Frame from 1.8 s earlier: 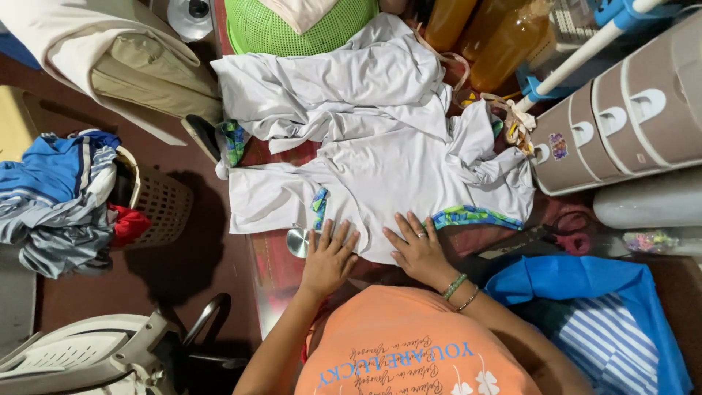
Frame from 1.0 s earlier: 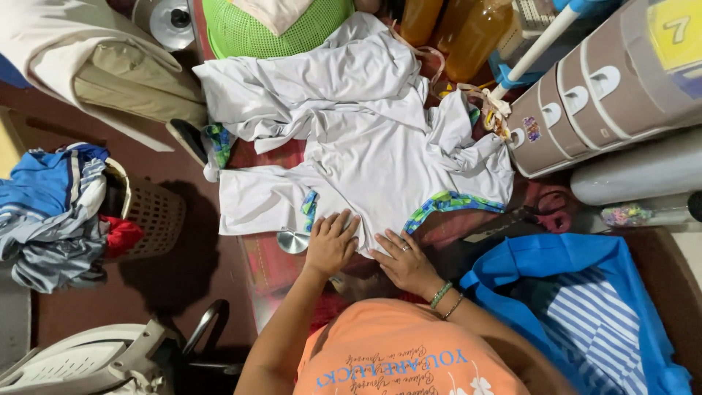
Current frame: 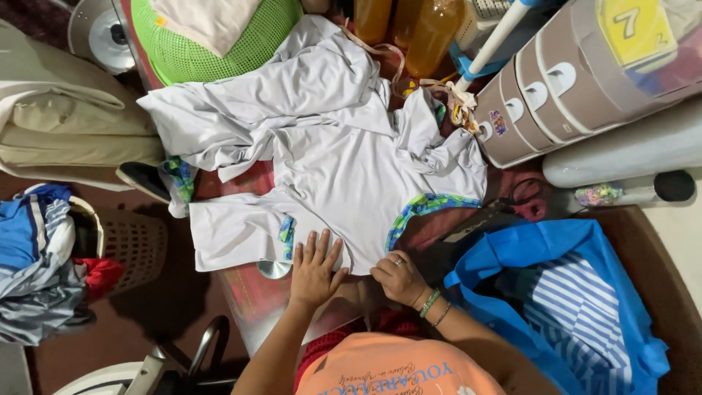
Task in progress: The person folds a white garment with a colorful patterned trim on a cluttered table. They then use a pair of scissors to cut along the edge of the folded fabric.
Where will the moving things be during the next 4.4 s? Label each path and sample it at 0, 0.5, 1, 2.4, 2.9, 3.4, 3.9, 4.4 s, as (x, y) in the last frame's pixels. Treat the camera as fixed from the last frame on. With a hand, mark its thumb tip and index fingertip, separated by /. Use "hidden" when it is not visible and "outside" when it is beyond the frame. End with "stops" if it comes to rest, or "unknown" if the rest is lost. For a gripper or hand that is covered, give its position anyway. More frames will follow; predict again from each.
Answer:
large scissors with pink handles: (496, 206) (496, 206) (496, 206) (496, 206) (504, 213) (499, 225) (495, 270) (428, 295)
left hand: (350, 269)/(342, 238) (349, 271)/(341, 239) (348, 273)/(339, 240) (346, 277)/(337, 243) (349, 277)/(338, 242) (349, 274)/(338, 239) (385, 262)/(393, 231) (373, 228)/(376, 216)
right hand: (376, 271)/(372, 271) (370, 275)/(368, 274) (367, 278)/(369, 274) (514, 216)/(514, 198) (521, 222)/(519, 209) (527, 237)/(533, 230) (496, 300)/(496, 305) (453, 323)/(426, 321)

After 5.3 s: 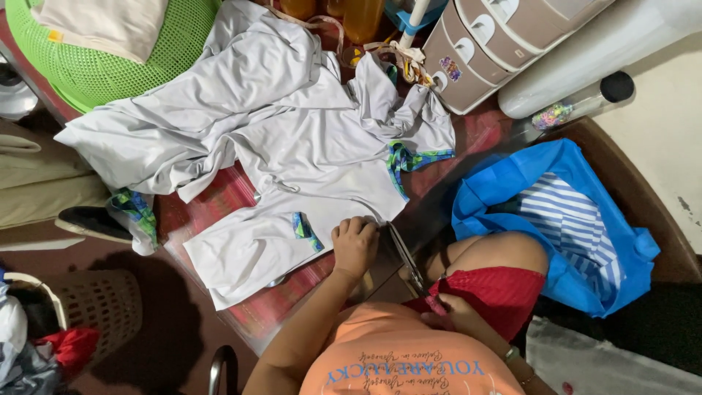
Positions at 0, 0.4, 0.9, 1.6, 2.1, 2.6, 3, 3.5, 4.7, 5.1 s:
large scissors with pink handles: (418, 280) (417, 280) (412, 276) (408, 275) stops
right hand: (420, 315)/(427, 313) (424, 309)/(434, 313) (421, 313)/(432, 313) (416, 311)/(427, 312) (417, 314)/(423, 307) (415, 313)/(422, 307) (411, 310)/(422, 312) (408, 303)/(421, 303) (410, 298)/(418, 301) (403, 299)/(414, 296)

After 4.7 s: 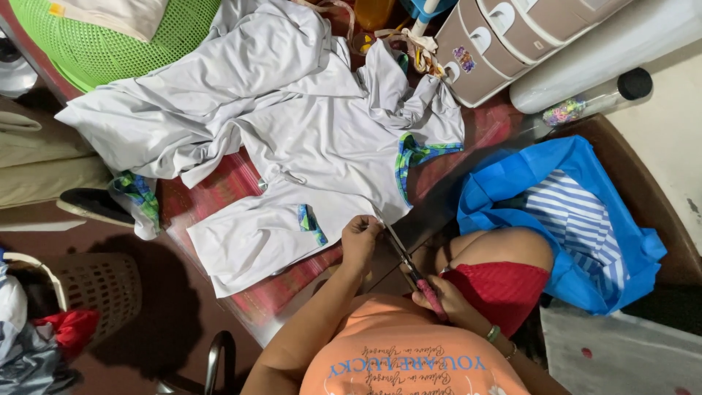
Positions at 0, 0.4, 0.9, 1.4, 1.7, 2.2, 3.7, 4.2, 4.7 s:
large scissors with pink handles: (410, 264) (409, 262) (408, 262) (407, 259) (410, 262) (432, 278) (419, 274) (411, 262) (402, 265)
left hand: (382, 225)/(380, 223) (383, 226)/(379, 223) (382, 226)/(377, 225) (380, 229)/(379, 232) (374, 226)/(379, 229) (376, 229)/(377, 234) (374, 228)/(374, 234) (357, 227)/(348, 205) (360, 227)/(359, 221)
right hand: (415, 288)/(423, 292) (408, 289)/(419, 286) (409, 292)/(419, 293) (411, 292)/(419, 292) (416, 297)/(427, 299) (451, 300)/(449, 304) (431, 306)/(439, 309) (433, 286)/(433, 293) (411, 294)/(425, 297)

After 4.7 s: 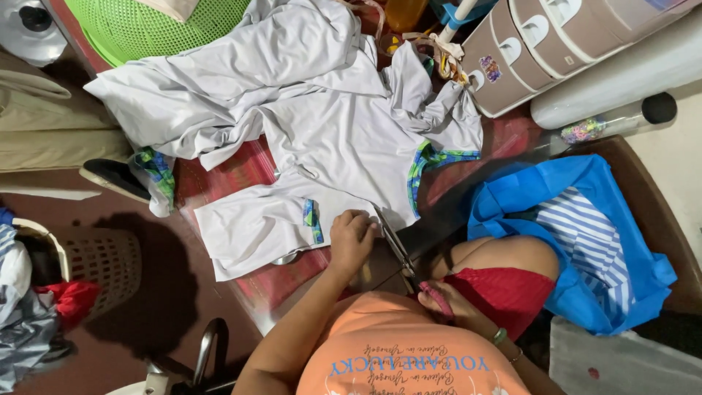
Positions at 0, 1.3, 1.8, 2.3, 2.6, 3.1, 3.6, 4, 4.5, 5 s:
white garment with blue-green patterned trim: (325, 133) (324, 132) (324, 132) (324, 131) (321, 133) (318, 138) (318, 139) (308, 140) (313, 131) (300, 123)
large scissors with pink handles: (408, 267) (405, 260) (405, 264) (402, 258) (410, 273) (498, 208) (497, 169) (500, 153) (498, 138) (498, 138)
left hand: (372, 225)/(371, 219) (379, 224)/(376, 226) (377, 225)/(377, 225) (364, 231)/(357, 202) (352, 234)/(346, 205) (335, 232)/(328, 206) (346, 222)/(331, 189) (313, 223)/(299, 190) (326, 210)/(311, 180) (328, 204)/(311, 173)
right hand: (415, 296)/(429, 300) (410, 294)/(418, 295) (408, 291)/(415, 292) (408, 286)/(418, 291) (420, 299)/(421, 297) (478, 234)/(492, 241) (472, 187)/(487, 193) (466, 170)/(479, 170) (437, 98)/(435, 91) (369, 17)/(366, 15)

